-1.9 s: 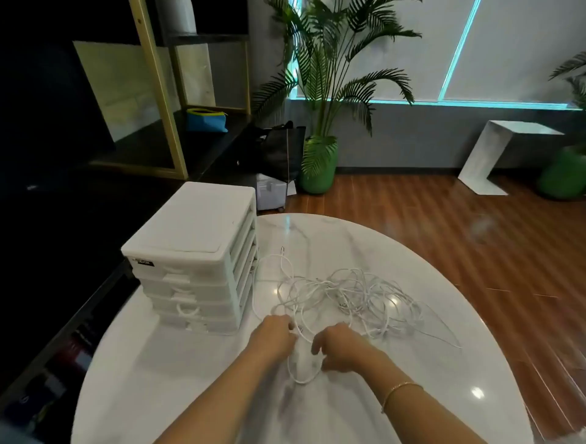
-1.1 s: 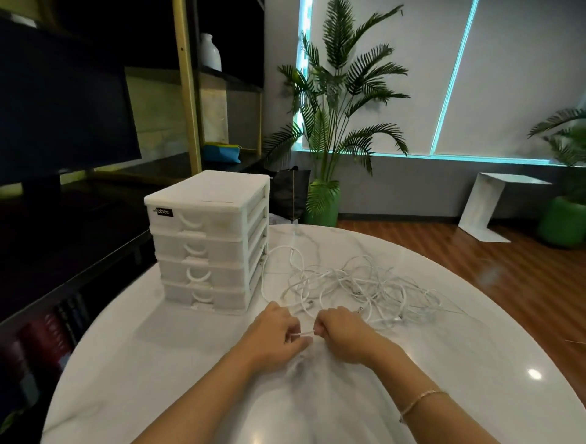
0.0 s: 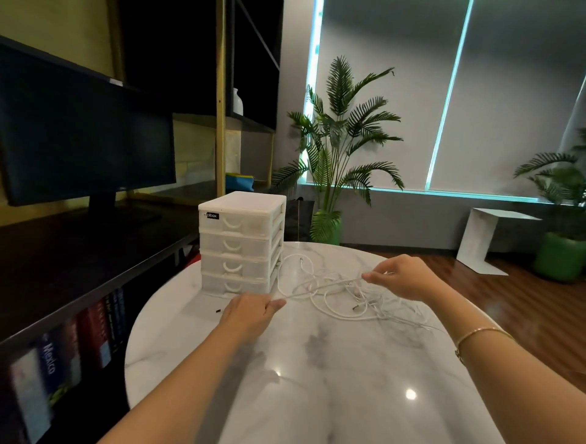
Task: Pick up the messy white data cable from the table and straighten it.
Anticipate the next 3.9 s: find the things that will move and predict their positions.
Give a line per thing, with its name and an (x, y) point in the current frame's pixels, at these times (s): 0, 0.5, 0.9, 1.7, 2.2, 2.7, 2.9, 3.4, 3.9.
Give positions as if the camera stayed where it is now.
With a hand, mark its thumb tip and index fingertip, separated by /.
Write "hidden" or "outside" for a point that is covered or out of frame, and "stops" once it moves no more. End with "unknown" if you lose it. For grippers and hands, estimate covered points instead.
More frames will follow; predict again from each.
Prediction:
tangled white data cables: (343, 295) (347, 297) (354, 296) (356, 297) (366, 291) (374, 300) (377, 302) (410, 315) (402, 315)
left hand: (281, 294)/(262, 317) (277, 321)/(272, 324) (350, 332)/(339, 346) (312, 314)/(294, 343) (308, 311)/(293, 339) (302, 312)/(293, 339) (306, 322)/(314, 310) (427, 274)/(420, 281) (409, 271)/(404, 274)
right hand: (359, 271)/(365, 277) (339, 339)/(345, 340) (342, 338)/(348, 335) (422, 266)/(428, 267) (403, 250)/(438, 251) (421, 267)/(425, 281) (429, 275)/(429, 288) (424, 281)/(422, 278) (430, 298)/(429, 272)

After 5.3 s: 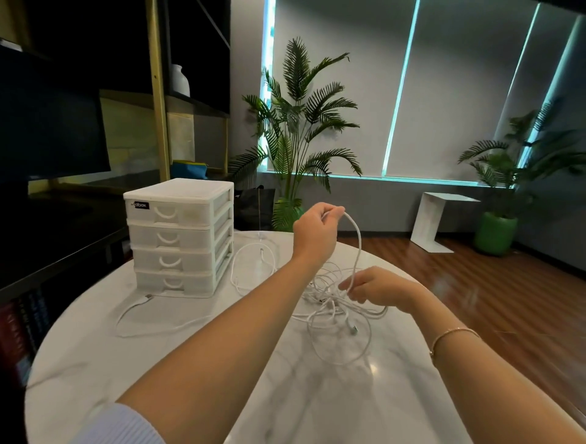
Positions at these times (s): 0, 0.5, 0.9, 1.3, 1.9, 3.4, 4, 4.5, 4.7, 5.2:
tangled white data cables: (330, 295) (340, 300) (344, 299) (337, 292) (343, 294) (349, 318) (322, 312) (315, 304) (318, 304) (339, 311)
left hand: (338, 204)/(338, 210) (355, 275)/(352, 269) (352, 277)/(351, 275) (316, 270)/(315, 271) (369, 268)/(369, 262) (373, 313)/(361, 277) (194, 293)/(184, 293) (133, 315)/(129, 315) (170, 304)/(176, 313) (283, 264)/(294, 284)
right hand: (353, 295)/(341, 292) (359, 266)/(353, 277) (376, 248)/(369, 258) (393, 229)/(382, 240) (376, 251)/(370, 258) (411, 190)/(403, 192) (378, 315)/(379, 319) (336, 344)/(329, 342) (326, 339)/(323, 328) (254, 325)/(257, 287)

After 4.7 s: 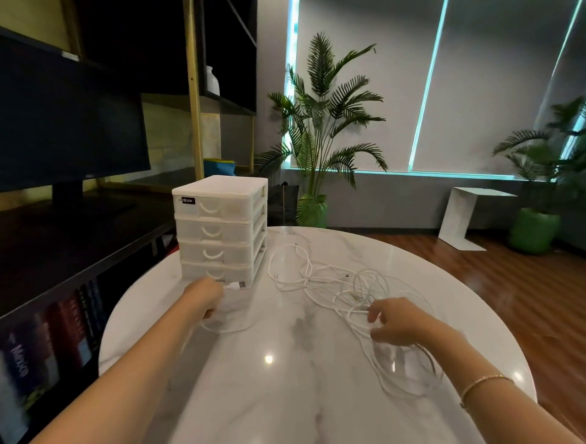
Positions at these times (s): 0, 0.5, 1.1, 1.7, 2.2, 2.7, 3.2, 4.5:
tangled white data cables: (357, 298) (386, 304) (377, 300) (358, 314) (347, 299) (346, 304) (368, 296) (364, 303)
left hand: (217, 294)/(222, 302) (328, 256)/(339, 276) (266, 233)/(274, 241) (283, 251)/(293, 260) (281, 256)/(291, 265) (293, 262)/(304, 269) (312, 266)/(316, 283) (288, 255)/(307, 266)
right hand: (369, 331)/(364, 321) (298, 316)/(299, 279) (287, 377)/(278, 369) (360, 301)/(346, 294) (354, 297)/(352, 294) (322, 274)/(324, 273) (317, 304)/(312, 294) (295, 270)/(292, 291)

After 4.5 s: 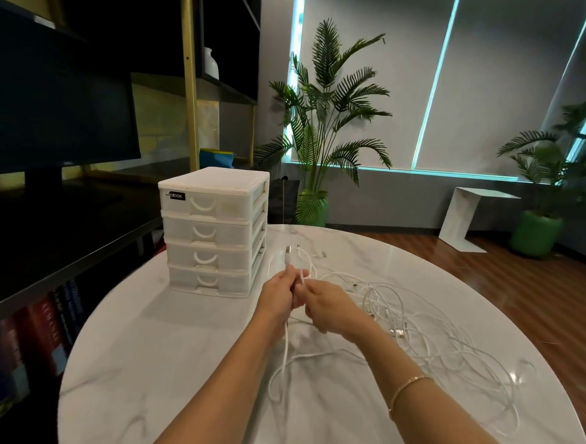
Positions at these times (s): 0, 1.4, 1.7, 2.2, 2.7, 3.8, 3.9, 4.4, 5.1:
tangled white data cables: (380, 325) (373, 333) (395, 336) (391, 336) (379, 324) (377, 333) (381, 333) (382, 336) (387, 336)
left hand: (291, 264)/(311, 276) (178, 192)/(206, 212) (222, 216)/(239, 230) (231, 244)/(249, 265) (197, 237)/(212, 244) (264, 261)/(275, 279) (266, 259)/(277, 277) (309, 239)/(330, 256) (195, 227)/(222, 237)
right hand: (298, 282)/(295, 307) (397, 365)/(379, 345) (245, 348)/(262, 288) (292, 347)/(290, 349) (363, 416)/(359, 429) (369, 313)/(369, 315) (364, 303)/(373, 313) (330, 250)/(325, 237) (429, 237)/(431, 249)

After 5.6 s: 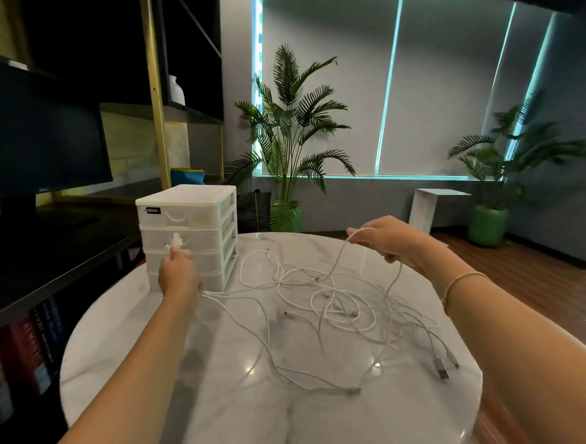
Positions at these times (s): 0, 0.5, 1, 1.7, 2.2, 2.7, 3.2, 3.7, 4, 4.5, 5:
tangled white data cables: (334, 307) (332, 308) (334, 307) (336, 305) (332, 308) (330, 307) (332, 313) (313, 325) (330, 302) (330, 309) (332, 313)
left hand: (170, 244)/(185, 256) (295, 209)/(282, 224) (248, 229)/(244, 236) (203, 263)/(199, 267) (220, 252)/(225, 262) (243, 243)/(239, 254) (235, 222)/(237, 235) (239, 244)/(241, 248) (229, 249)/(236, 257) (244, 252)/(254, 258) (211, 272)/(223, 277)
right hand: (347, 233)/(351, 245) (303, 214)/(306, 218) (353, 201)/(355, 203) (377, 145)/(391, 165) (367, 249)/(375, 246) (369, 207)/(377, 206) (377, 282)/(377, 272) (288, 283)/(296, 273) (251, 311)/(265, 348) (246, 279)/(261, 274) (230, 354)/(243, 356)

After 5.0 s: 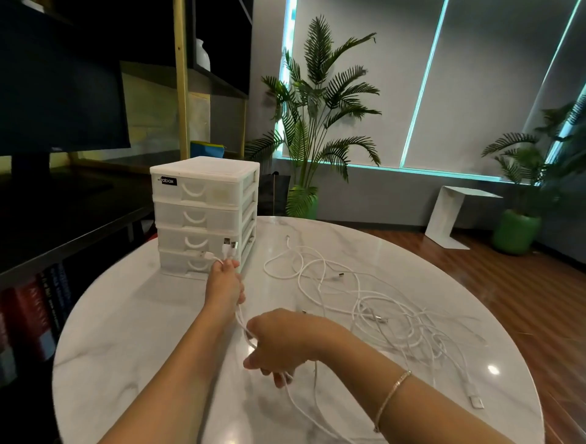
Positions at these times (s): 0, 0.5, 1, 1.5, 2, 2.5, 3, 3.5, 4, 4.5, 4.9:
tangled white data cables: (362, 320) (327, 322) (324, 324) (361, 328) (356, 324) (353, 320) (357, 322) (314, 315) (334, 320) (338, 327) (335, 329)
left hand: (226, 258)/(239, 265) (239, 264)/(250, 273) (253, 258)/(255, 281) (256, 255)/(270, 272) (255, 255)/(267, 269) (256, 252)/(271, 284) (250, 255)/(269, 266) (200, 249)/(218, 263) (203, 254)/(219, 271) stops
right hand: (243, 357)/(256, 359) (333, 264)/(336, 262) (318, 275)/(320, 279) (274, 267)/(263, 257) (263, 261)/(266, 283) (258, 267)/(259, 280) (259, 279)/(250, 263) (308, 239)/(307, 239) (400, 140)/(422, 154) (420, 150)/(444, 153) (401, 138)/(429, 123)

